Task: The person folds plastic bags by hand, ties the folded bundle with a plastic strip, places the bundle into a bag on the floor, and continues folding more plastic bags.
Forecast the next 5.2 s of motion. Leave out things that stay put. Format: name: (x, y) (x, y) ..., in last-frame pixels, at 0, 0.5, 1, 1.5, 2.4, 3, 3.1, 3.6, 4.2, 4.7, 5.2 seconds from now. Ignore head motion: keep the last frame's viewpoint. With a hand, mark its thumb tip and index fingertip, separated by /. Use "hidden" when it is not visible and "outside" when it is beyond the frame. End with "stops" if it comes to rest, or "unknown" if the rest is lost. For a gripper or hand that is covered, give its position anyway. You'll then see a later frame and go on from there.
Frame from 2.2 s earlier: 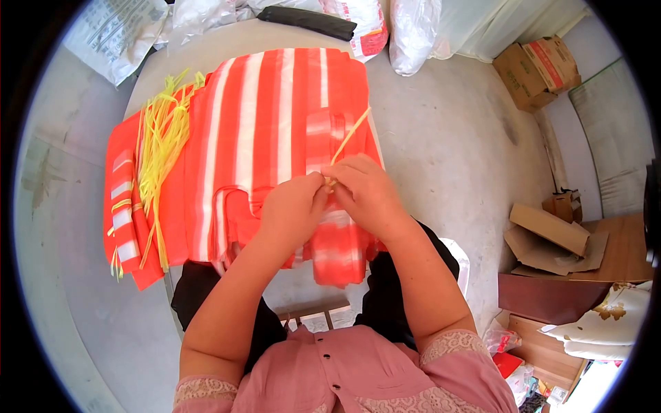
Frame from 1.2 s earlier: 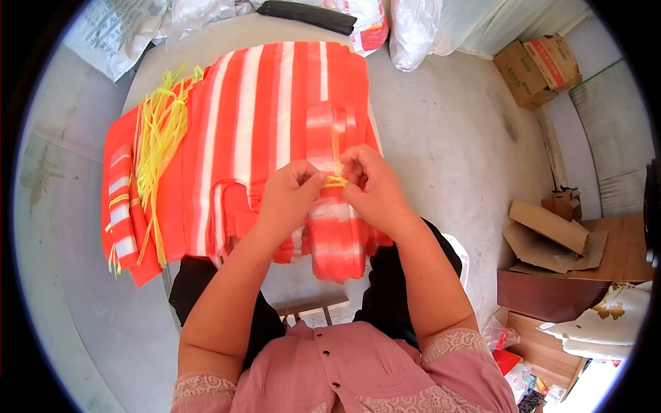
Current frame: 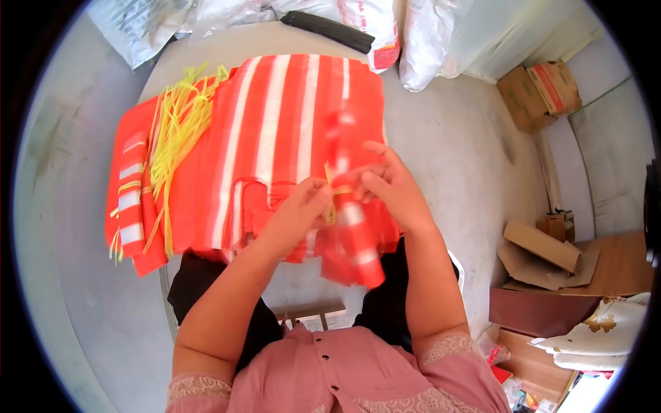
bundle of folded red-and-white striped plastic bags: (347, 198) (331, 199) (340, 190) (341, 200) (349, 196) (348, 197) (348, 197) (361, 202) (450, 300) (414, 295) (395, 289)
yellow plastic tie strip: (339, 191) (332, 191) (344, 192) (342, 191) (351, 179) (353, 183) (355, 184) (377, 192) (462, 303) (420, 298) hidden
left hand: (330, 186)/(333, 186) (309, 174)/(330, 180) (345, 196)/(339, 185) (353, 202)/(345, 188) (344, 217)/(343, 206) (341, 219)/(342, 206) (340, 220)/(342, 208) (367, 230)/(365, 215) (413, 338)/(414, 340) (403, 341)/(408, 344) (401, 344)/(406, 345)
right hand: (363, 174)/(362, 150) (348, 173)/(355, 152) (369, 171)/(381, 151) (364, 182)/(377, 156) (366, 189)/(364, 156) (354, 141)/(353, 129) (379, 130)/(382, 118) (383, 200)/(399, 167) (465, 307)/(476, 287) (422, 305)/(438, 294) (396, 293)/(407, 286)

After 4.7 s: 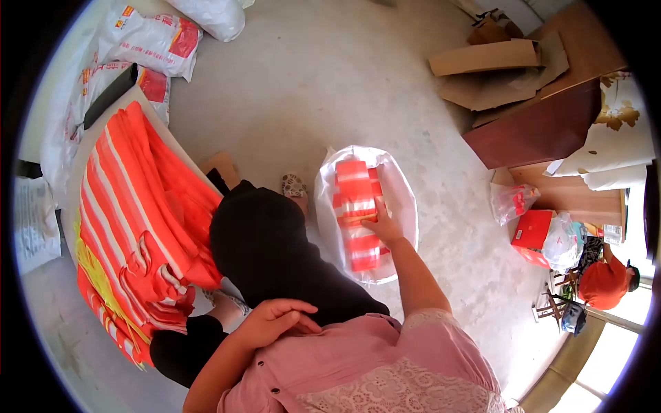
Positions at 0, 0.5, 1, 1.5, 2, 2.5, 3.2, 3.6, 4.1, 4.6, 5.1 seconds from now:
bundle of folded red-and-white striped plastic bags: (357, 215) (348, 215) (346, 214) (346, 205) (349, 214) (349, 214) hidden hidden hidden hidden hidden
left hand: (296, 313)/(313, 310) (297, 317)/(313, 312) (297, 318)/(312, 313) (293, 318)/(308, 314) (294, 317)/(310, 311) (233, 330)/(237, 321) (174, 371)/(170, 371) (176, 374)/(174, 374) stops
right hand: (363, 225)/(378, 198) (345, 222)/(354, 205) (348, 225)/(355, 209) (344, 220)/(339, 206) (347, 249)/(347, 251) (312, 174)/(311, 166) (266, 200)/(269, 170) (283, 190)/(288, 171) (280, 188)/(287, 179) (278, 194)/(289, 183) (278, 193)/(285, 182)

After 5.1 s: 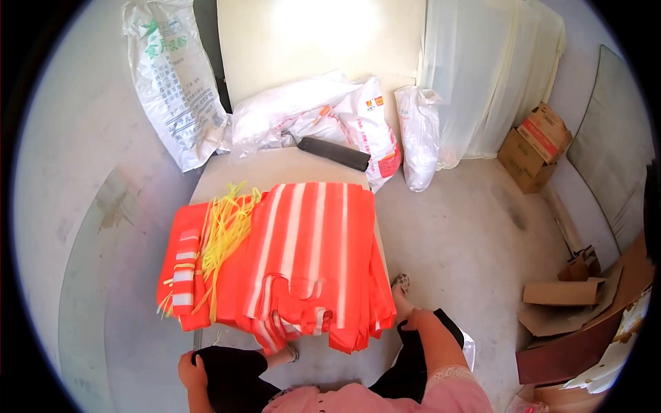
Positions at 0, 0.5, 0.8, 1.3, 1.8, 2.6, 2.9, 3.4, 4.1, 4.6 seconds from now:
left hand: (197, 357)/(193, 353) (197, 357)/(193, 353) (196, 357)/(193, 353) (196, 353)/(192, 350) (197, 353)/(194, 349) (205, 347)/(202, 343) (206, 348)/(202, 343) (214, 345)/(209, 339) (228, 340)/(221, 333) (228, 340)/(222, 333)
right hand: (402, 326)/(408, 323) (417, 314)/(419, 313) (408, 316)/(410, 311) (408, 323)/(404, 314) (405, 331)/(406, 313) (400, 311)/(415, 312) (398, 311)/(414, 310) (398, 313)/(413, 310) (393, 310)/(408, 311) (422, 302)/(427, 311)

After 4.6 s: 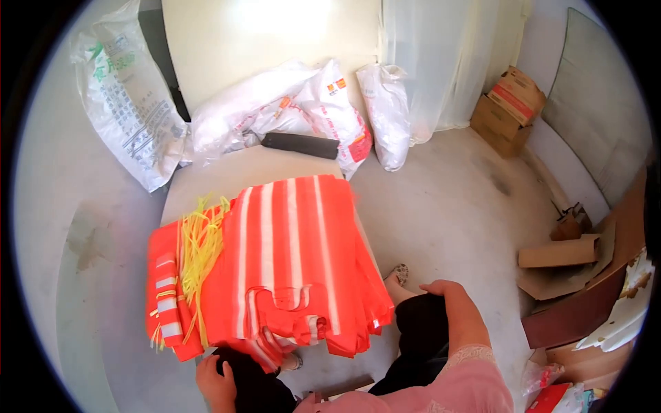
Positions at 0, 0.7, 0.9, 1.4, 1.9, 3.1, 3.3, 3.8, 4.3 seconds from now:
right hand: (417, 287)/(425, 296) (412, 290)/(417, 292) (412, 283)/(417, 286) (401, 284)/(406, 287) (404, 280)/(409, 280) (420, 294)/(422, 293) (415, 295)/(418, 294) (415, 296)/(419, 299) (421, 293)/(422, 296)

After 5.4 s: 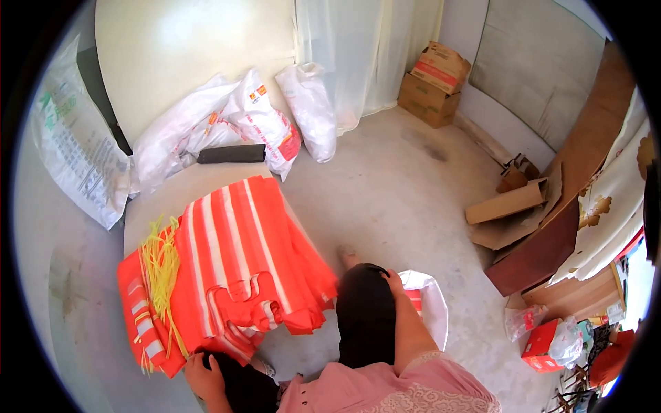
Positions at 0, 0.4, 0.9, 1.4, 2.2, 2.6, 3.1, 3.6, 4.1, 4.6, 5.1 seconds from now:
left hand: (210, 359)/(201, 357) (211, 358)/(201, 356) (211, 358)/(202, 355) (211, 359)/(201, 356) (214, 355)/(204, 353) (215, 351)/(202, 340) (205, 295)/(193, 281) (213, 308)/(198, 294) (211, 303)/(195, 284) (227, 294)/(228, 288) (194, 284)/(192, 278)
right hand: (378, 271)/(381, 273) (377, 273)/(378, 274) (380, 271)/(384, 270) (380, 270)/(385, 266) (386, 262)/(391, 258) (371, 250)/(373, 239) (277, 244)/(280, 222) (263, 244)/(262, 221) (246, 299)/(235, 290) (250, 292)/(239, 285) (242, 276)/(236, 272)

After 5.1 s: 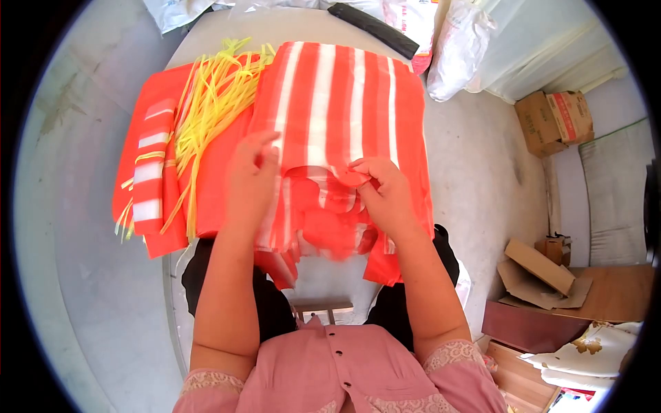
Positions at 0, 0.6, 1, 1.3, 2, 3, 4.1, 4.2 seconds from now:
red-and-white striped plastic bag: (336, 122) (334, 113) (333, 119) (329, 145) (328, 149) (334, 131) stops
left hand: (278, 151)/(277, 138) (253, 140)/(246, 127) (266, 190)/(253, 151) (256, 238)/(258, 195) (253, 201)/(255, 188) (293, 183)/(302, 169) (324, 209)/(336, 198) (323, 206)/(336, 194)
right hand: (361, 180)/(355, 169) (363, 169)/(359, 160) (358, 184)/(351, 175) (339, 242)/(335, 223) (287, 250)/(282, 235) (348, 192)/(351, 181) (406, 196)/(407, 178) (434, 194)/(433, 179)

